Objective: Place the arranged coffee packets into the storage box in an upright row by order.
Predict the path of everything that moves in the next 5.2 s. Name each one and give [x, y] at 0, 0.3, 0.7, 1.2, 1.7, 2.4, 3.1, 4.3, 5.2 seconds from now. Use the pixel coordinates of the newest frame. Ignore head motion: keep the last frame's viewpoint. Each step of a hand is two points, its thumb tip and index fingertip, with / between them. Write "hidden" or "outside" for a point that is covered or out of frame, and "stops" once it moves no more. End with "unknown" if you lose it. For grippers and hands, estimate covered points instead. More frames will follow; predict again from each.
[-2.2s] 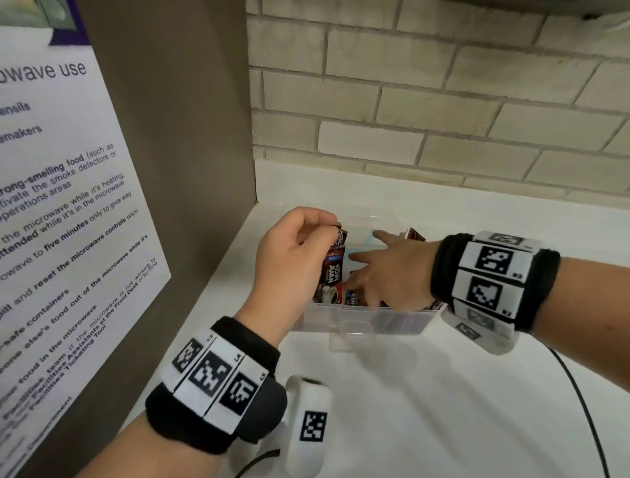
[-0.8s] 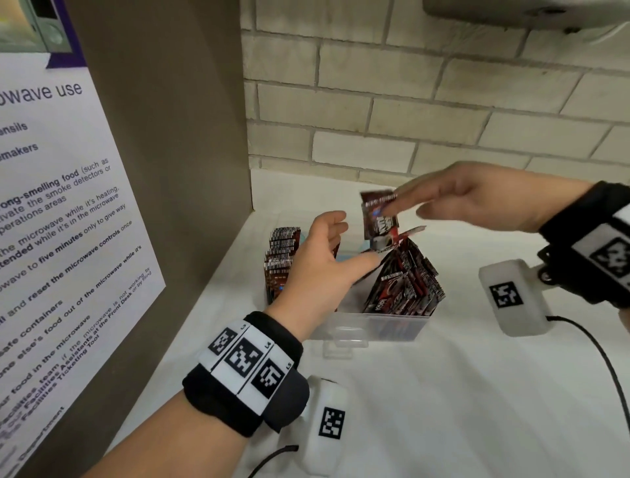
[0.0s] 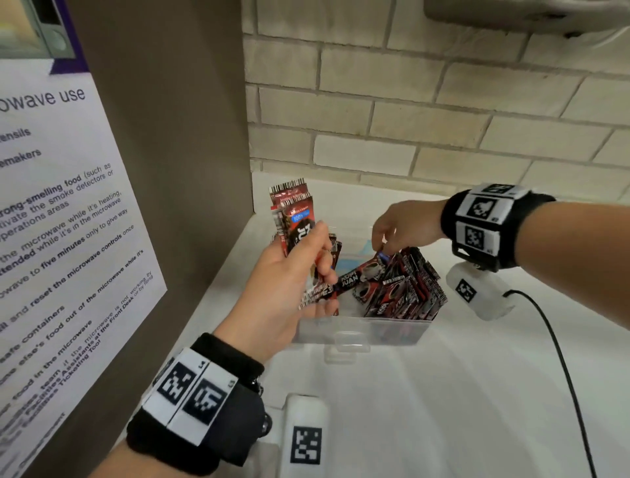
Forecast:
bundle of red and black coffee packets: [298, 232] [299, 246] [305, 252] [290, 247] [289, 240] [324, 357] [316, 312] [345, 341] [332, 323]
Kopi Juan coffee packet: [346, 282] [348, 279] [351, 276] [385, 211] [290, 229] hidden hidden hidden hidden
small bunch of coffee packets: hidden hidden hidden hidden hidden hidden [382, 294] [364, 332] [339, 328]
left hand: [328, 222]/[330, 249] [327, 240]/[332, 260] [331, 247]/[336, 266] [332, 250]/[322, 257] [325, 226]/[338, 235] [355, 345]/[362, 307] [316, 267]/[325, 262] [349, 260]/[407, 307] [382, 324]/[378, 278]
right hand: [379, 250]/[375, 252] [361, 263]/[362, 265] [363, 274]/[369, 277] [378, 189]/[399, 202] [325, 278]/[315, 271] [303, 414]/[290, 282] [390, 294]/[366, 293] [400, 307]/[374, 291] [312, 408]/[303, 261]

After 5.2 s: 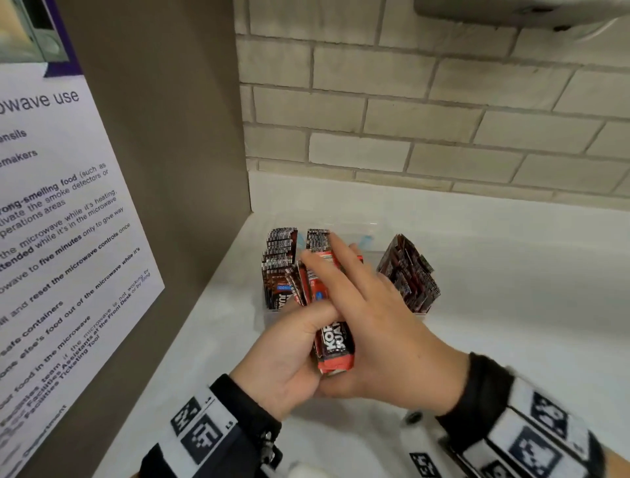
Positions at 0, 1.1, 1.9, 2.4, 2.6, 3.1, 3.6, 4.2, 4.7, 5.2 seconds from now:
bundle of red and black coffee packets: [325, 315] [326, 342] [318, 337] [273, 306] [253, 295] [272, 303] [248, 279] [258, 285] [257, 294] [296, 287]
Kopi Juan coffee packet: hidden hidden hidden [284, 304] [268, 287] [305, 292] [301, 293] [304, 312] [336, 251] hidden
Kopi Juan coffee packet: hidden hidden hidden hidden hidden hidden [257, 262] [274, 274] [277, 289] [317, 287]
left hand: [373, 315]/[370, 271] [315, 271]/[357, 279] [339, 306]/[359, 295] [291, 280]/[297, 267] [266, 256]/[279, 251] [319, 321]/[318, 298] [295, 275]/[302, 253] [315, 298]/[308, 260] [294, 295]/[303, 268] [349, 307]/[336, 264]
right hand: [307, 398]/[295, 255] [301, 418]/[311, 257] [303, 395]/[304, 253] [307, 242]/[346, 195] [311, 258]/[326, 236] [296, 288]/[288, 241] [307, 325]/[305, 313] [308, 295]/[312, 244] [344, 210]/[342, 213] [324, 273]/[319, 263]

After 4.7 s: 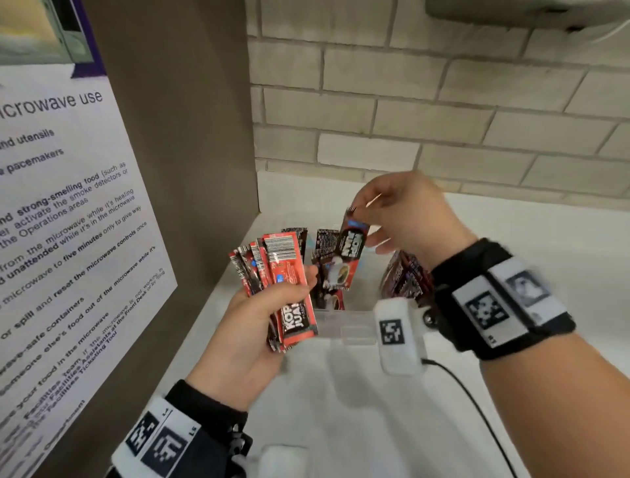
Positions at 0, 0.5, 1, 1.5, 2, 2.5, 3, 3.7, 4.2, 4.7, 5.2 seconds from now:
bundle of red and black coffee packets: [271, 293] [309, 286] [331, 280] [334, 279] [329, 271] [323, 264] [318, 257] [315, 257] [318, 256] [314, 246] [278, 260]
Kopi Juan coffee packet: [290, 288] [331, 286] [357, 284] [357, 283] [351, 272] [344, 263] [335, 251] [332, 250] [334, 250] [331, 237] [302, 249]
left hand: [308, 294]/[316, 267] [363, 306]/[349, 264] [375, 298]/[372, 268] [373, 294]/[374, 274] [366, 280]/[362, 260] [358, 267]/[354, 248] [350, 255]/[348, 241] [347, 252]/[347, 241] [348, 251]/[348, 243] [354, 244]/[346, 225] [320, 249]/[324, 241]
right hand: [356, 210]/[354, 213] [334, 273]/[329, 263] [329, 271]/[338, 270] [327, 274]/[336, 288] [344, 268]/[337, 274] [316, 287]/[326, 271] [332, 280]/[334, 284] [319, 279]/[316, 269] [315, 288]/[313, 274] [349, 261]/[353, 226] [307, 280]/[313, 253]

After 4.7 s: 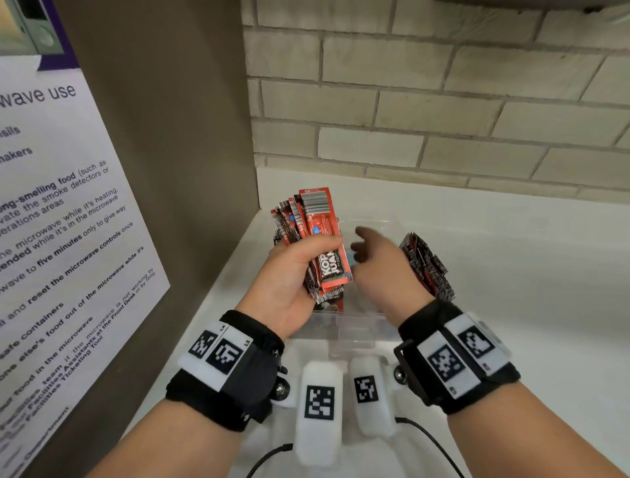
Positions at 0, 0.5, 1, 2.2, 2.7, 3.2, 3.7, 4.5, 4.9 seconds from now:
bundle of red and black coffee packets: [309, 246] [268, 262] [285, 254] [234, 223] [205, 214] [204, 214] [214, 227] [209, 220] [209, 220]
Kopi Juan coffee packet: [326, 238] [282, 254] [337, 223] [336, 211] [315, 272] [316, 281] [300, 280] stops
Kopi Juan coffee packet: hidden hidden [300, 242] [246, 212] [217, 203] [214, 203] [227, 214] [222, 206] [221, 206]
left hand: [351, 244]/[343, 224] [313, 251]/[318, 241] [313, 231]/[329, 230] [275, 208]/[267, 202] [248, 196]/[237, 191] [248, 193]/[234, 194] [254, 211]/[245, 207] [249, 206]/[237, 196] [250, 205]/[238, 196]
right hand: [347, 260]/[353, 224] [298, 284]/[307, 254] [374, 232]/[364, 207] [328, 236]/[361, 213] [309, 297]/[341, 272] [303, 303]/[337, 278] [310, 252]/[337, 238] [285, 282]/[294, 244] [284, 285]/[290, 247]

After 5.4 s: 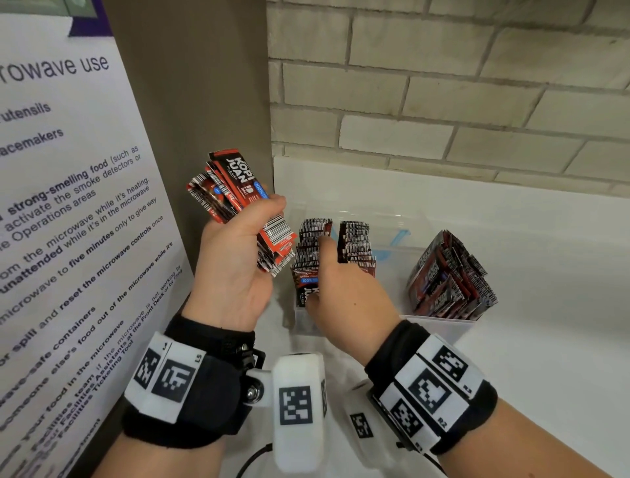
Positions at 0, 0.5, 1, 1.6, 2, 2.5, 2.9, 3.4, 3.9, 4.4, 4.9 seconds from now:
bundle of red and black coffee packets: [241, 214] [242, 214] [278, 220] [311, 248] [280, 220] [287, 224] [288, 230] [334, 290] [335, 290] [337, 283] [344, 282]
Kopi Juan coffee packet: [254, 199] [254, 199] [293, 210] [387, 207] [376, 197] [370, 194] [361, 273] [371, 279] [372, 277] [376, 276] [384, 274]
Kopi Juan coffee packet: hidden hidden hidden [328, 242] [294, 213] [303, 221] [300, 224] [351, 288] [351, 288] [352, 281] [358, 280]
left hand: [285, 198]/[271, 187] [285, 195]/[274, 188] [306, 200]/[313, 199] [358, 225]/[364, 227] [335, 220]/[315, 192] [343, 224]/[322, 204] [333, 225]/[325, 205] [379, 292]/[380, 272] [379, 294]/[378, 271] [378, 288]/[381, 268] [385, 291]/[385, 269]
right hand: [320, 288]/[321, 238] [313, 285]/[330, 216] [400, 188]/[395, 183] [393, 198]/[398, 188] [362, 181]/[374, 178] [360, 217]/[366, 211] [372, 274]/[374, 283] [370, 296]/[382, 309] [371, 298]/[380, 299] [379, 289]/[388, 291] [376, 283]/[380, 292]

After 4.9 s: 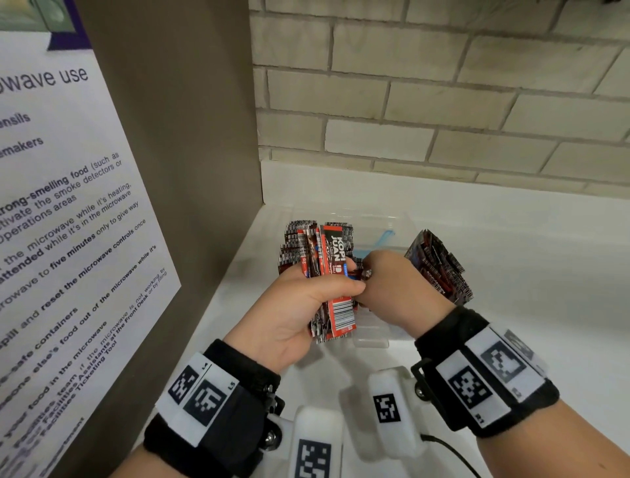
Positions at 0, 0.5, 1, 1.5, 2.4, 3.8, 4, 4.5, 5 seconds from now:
bundle of red and black coffee packets: [325, 281] [320, 282] [320, 286] [318, 288] [356, 330] [310, 243] [321, 240] [259, 221] [252, 223]
Kopi Juan coffee packet: [362, 272] [375, 285] [373, 282] hidden hidden hidden hidden hidden hidden
Kopi Juan coffee packet: [339, 279] [335, 280] [334, 284] [332, 287] [380, 330] [394, 242] [412, 235] [381, 194] [372, 244]
left hand: [364, 289]/[364, 267] [361, 288]/[359, 267] [360, 293]/[360, 270] [358, 293]/[359, 271] [431, 351]/[419, 321] [364, 253]/[356, 233] [375, 259]/[372, 244] [300, 208]/[290, 204] [286, 201]/[280, 203]
right hand: [358, 282]/[362, 290] [390, 198]/[384, 205] [384, 253]/[368, 257] [371, 245]/[386, 252] [357, 295]/[364, 272] [426, 253]/[421, 232] [436, 221]/[416, 205] [401, 161]/[400, 161] [380, 219]/[375, 217]

